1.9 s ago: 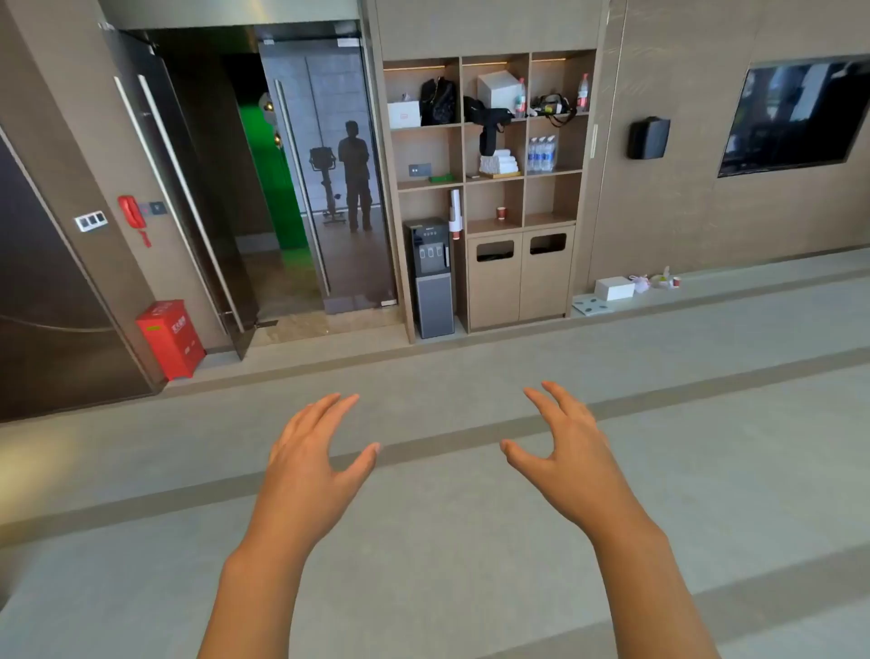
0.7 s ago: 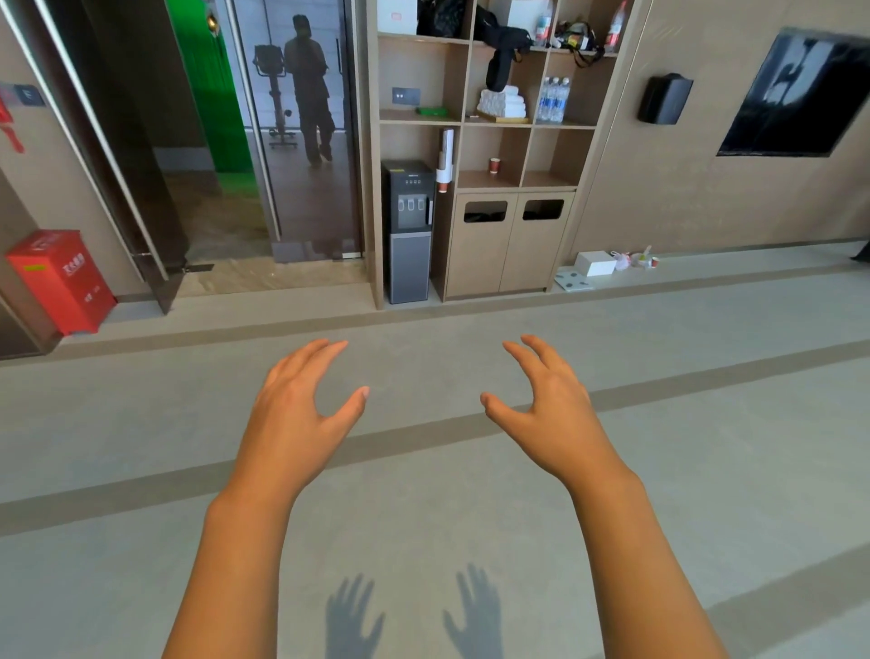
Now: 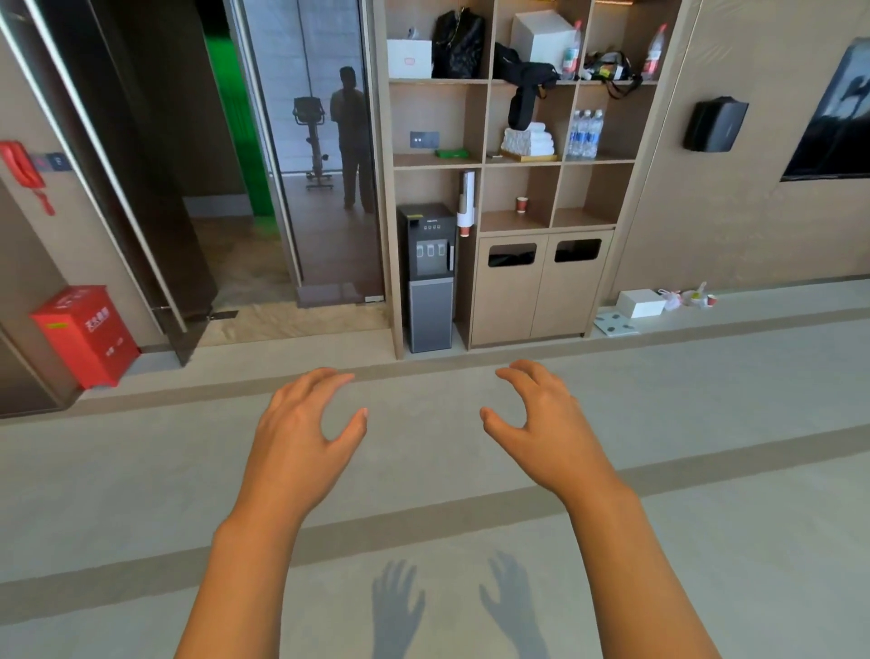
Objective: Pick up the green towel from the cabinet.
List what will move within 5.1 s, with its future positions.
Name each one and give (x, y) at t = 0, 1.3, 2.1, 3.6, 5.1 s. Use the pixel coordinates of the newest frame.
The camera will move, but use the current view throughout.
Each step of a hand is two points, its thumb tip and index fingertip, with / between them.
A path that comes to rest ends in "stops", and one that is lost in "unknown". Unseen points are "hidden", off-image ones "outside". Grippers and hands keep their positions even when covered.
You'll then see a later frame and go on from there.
left hand: (360, 413)/(351, 378) (422, 230)/(422, 222) (440, 209)/(439, 202) (426, 172)/(424, 168) (442, 136)/(443, 130)
right hand: (485, 405)/(500, 367) (486, 242)/(498, 230) (490, 211)/(495, 202) (456, 174)/(459, 169) (450, 139)/(452, 136)

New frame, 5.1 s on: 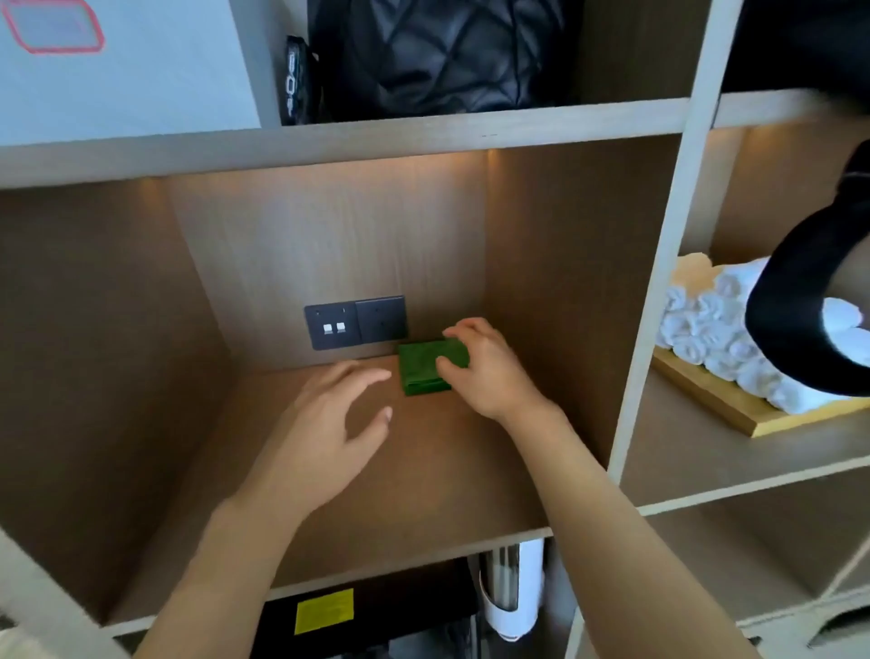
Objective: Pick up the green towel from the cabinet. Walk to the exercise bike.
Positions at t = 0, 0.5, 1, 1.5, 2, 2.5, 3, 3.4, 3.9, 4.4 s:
green towel: (438, 364) (443, 359) (428, 403) (439, 438) (443, 523) (447, 536) (439, 568) outside hidden hidden
left hand: (389, 408)/(394, 367) (411, 400)/(420, 371) (408, 411)/(408, 385) (426, 431)/(431, 411) (419, 514)/(430, 473) (448, 563)/(432, 505) (412, 624)/(407, 545) outside unknown
right hand: (440, 361)/(448, 336) (442, 369)/(453, 350) (431, 414)/(437, 391) (452, 429)/(445, 413) (469, 509)/(446, 478) (472, 557)/(446, 497) (475, 570)/(458, 542) outside unknown

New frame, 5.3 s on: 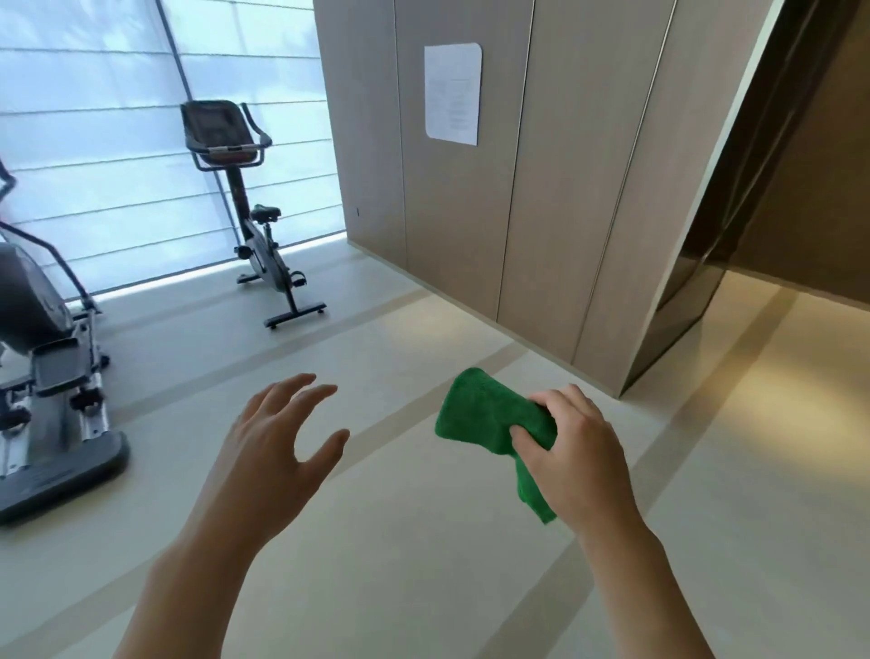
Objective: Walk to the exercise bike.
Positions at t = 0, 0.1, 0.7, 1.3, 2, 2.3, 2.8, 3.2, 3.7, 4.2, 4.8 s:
green towel: (496, 423) (475, 400) (343, 342) (208, 292) (235, 238) (262, 227) (290, 217) (274, 196) (248, 187) (251, 178) (263, 168)
left hand: (345, 434)/(336, 387) (334, 418)/(323, 374) (235, 352)/(226, 325) (122, 313)/(117, 295) (182, 247)/(173, 235) (214, 230)/(207, 219) (249, 214)/(247, 206) (235, 195)/(234, 188) (228, 187)/(227, 180) (245, 180)/(240, 170) (254, 170)/(253, 161)
right hand: (517, 428)/(524, 418) (496, 406)/(503, 395) (357, 343)/(360, 332) (220, 289)/(222, 282) (247, 236)/(243, 229) (272, 226)/(269, 220) (298, 216)/(295, 210) (281, 195)/(279, 191) (255, 186)/(253, 182) (257, 178)/(254, 174) (266, 170)/(264, 166)

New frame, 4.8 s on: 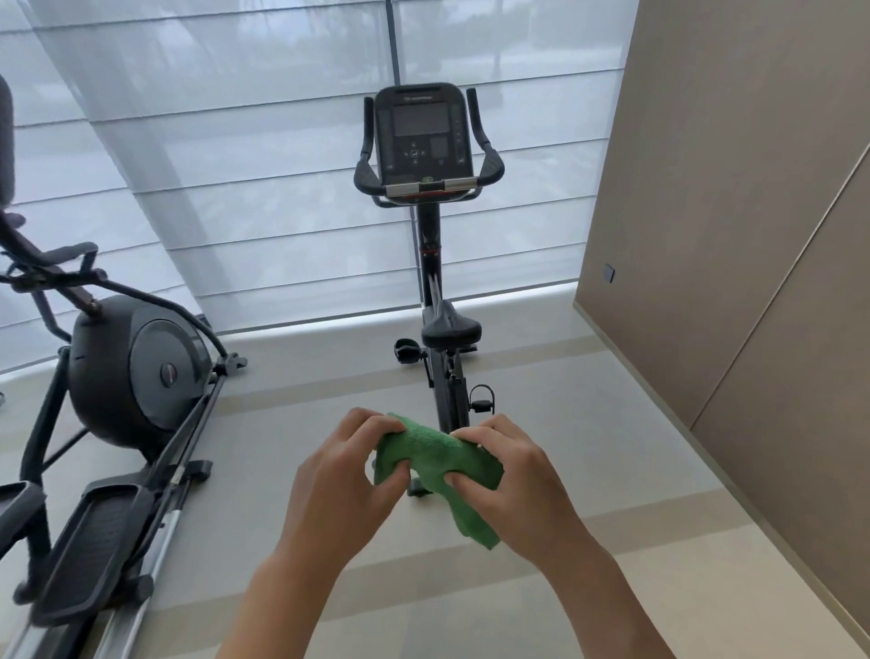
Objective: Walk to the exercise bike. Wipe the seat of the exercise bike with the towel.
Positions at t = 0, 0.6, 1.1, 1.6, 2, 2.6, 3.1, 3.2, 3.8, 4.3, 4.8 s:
green towel: (439, 465) (383, 336) (349, 316) (396, 291) (430, 291) (446, 312) (450, 322) (449, 316) (443, 305) (458, 317) (458, 311)
left hand: (403, 470)/(404, 433) (362, 341)/(361, 314) (350, 308)/(356, 295) (390, 276)/(399, 267) (416, 280)/(420, 269) (420, 311)/(424, 304) (420, 321)/(423, 317) (418, 324)/(422, 321) (410, 329)/(416, 328) (424, 318)/(430, 317) (429, 335)/(435, 325)
right hand: (452, 475)/(449, 443) (405, 348)/(405, 329) (373, 338)/(374, 309) (412, 305)/(406, 295) (445, 291)/(444, 293) (463, 305)/(462, 300) (423, 321)/(447, 319) (422, 317)/(447, 311) (433, 300)/(441, 299) (443, 323)/(452, 315) (455, 303)/(460, 318)

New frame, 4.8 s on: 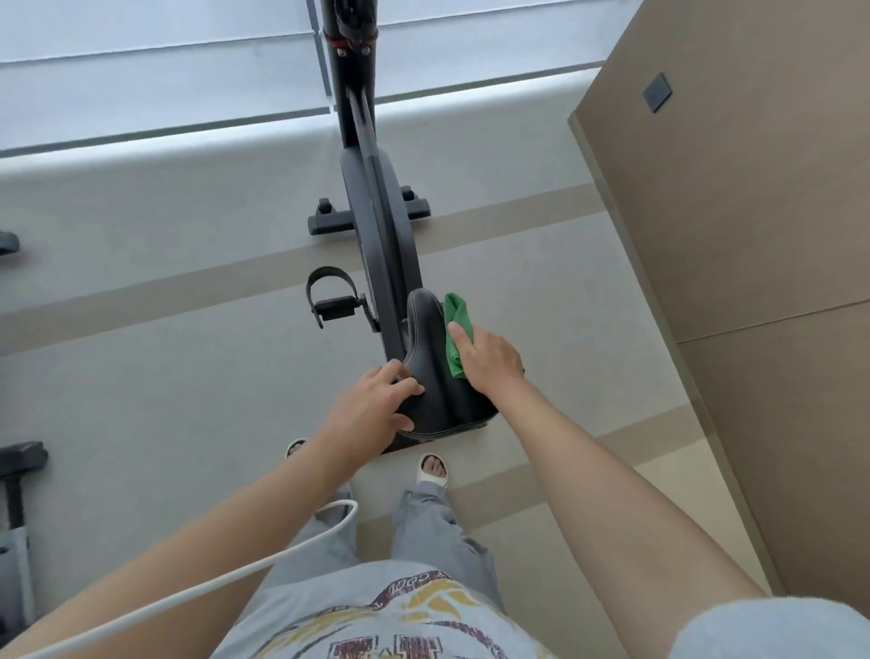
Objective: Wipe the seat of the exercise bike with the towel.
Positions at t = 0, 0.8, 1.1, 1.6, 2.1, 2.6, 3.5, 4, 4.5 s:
green towel: (459, 336) (411, 352) (400, 354) (451, 371) (439, 325) (425, 307) (493, 373) (471, 409) (437, 438)
left hand: (405, 427)/(415, 392) (331, 419)/(336, 384) (321, 403)/(334, 375) (390, 418)/(395, 378) (414, 417)/(396, 377) (412, 414)/(390, 383) (420, 419)/(413, 376) (417, 426)/(415, 368) (309, 426)/(335, 374)
right hand: (456, 324)/(461, 342) (363, 399)/(382, 392) (355, 402)/(380, 400) (409, 392)/(432, 348) (397, 307)/(424, 290) (401, 299)/(412, 281) (485, 344)/(487, 351) (477, 390)/(512, 401) (416, 448)/(464, 429)

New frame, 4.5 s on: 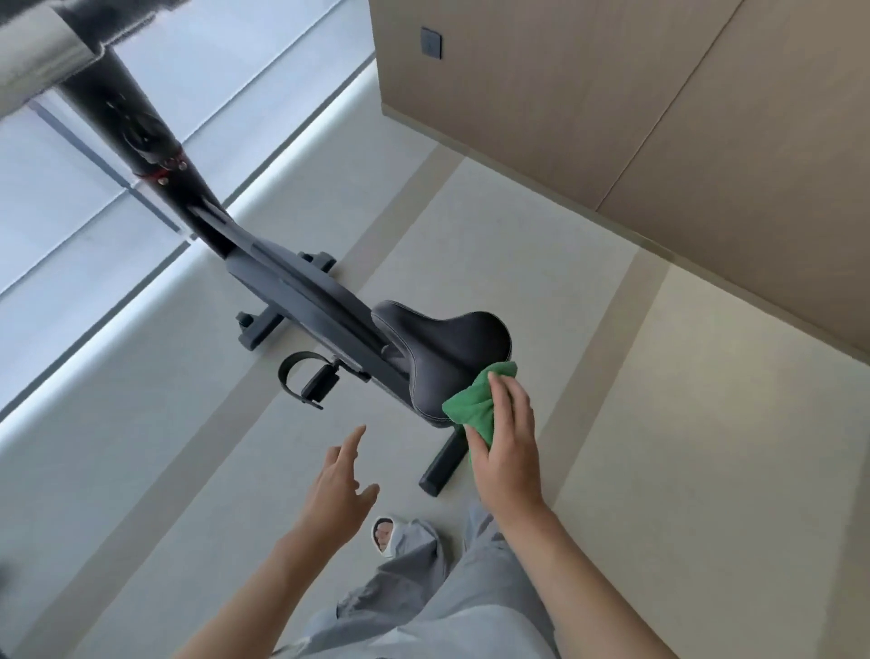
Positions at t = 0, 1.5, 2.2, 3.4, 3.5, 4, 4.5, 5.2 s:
green towel: (481, 399) (465, 368) (398, 328) (462, 347) (473, 359) (466, 343) (486, 351) (440, 352)
left hand: (376, 480)/(362, 423) (450, 421)/(412, 385) (449, 407)/(415, 396) (452, 407)/(418, 401) (453, 408)/(418, 401) (453, 408)/(416, 399) (440, 420)/(421, 400) (397, 446)/(387, 418)
right hand: (472, 422)/(494, 375) (420, 383)/(442, 313) (371, 330)/(380, 309) (424, 334)/(449, 308) (440, 345)/(451, 306) (421, 334)/(439, 293) (455, 379)/(442, 333) (385, 358)/(380, 302)

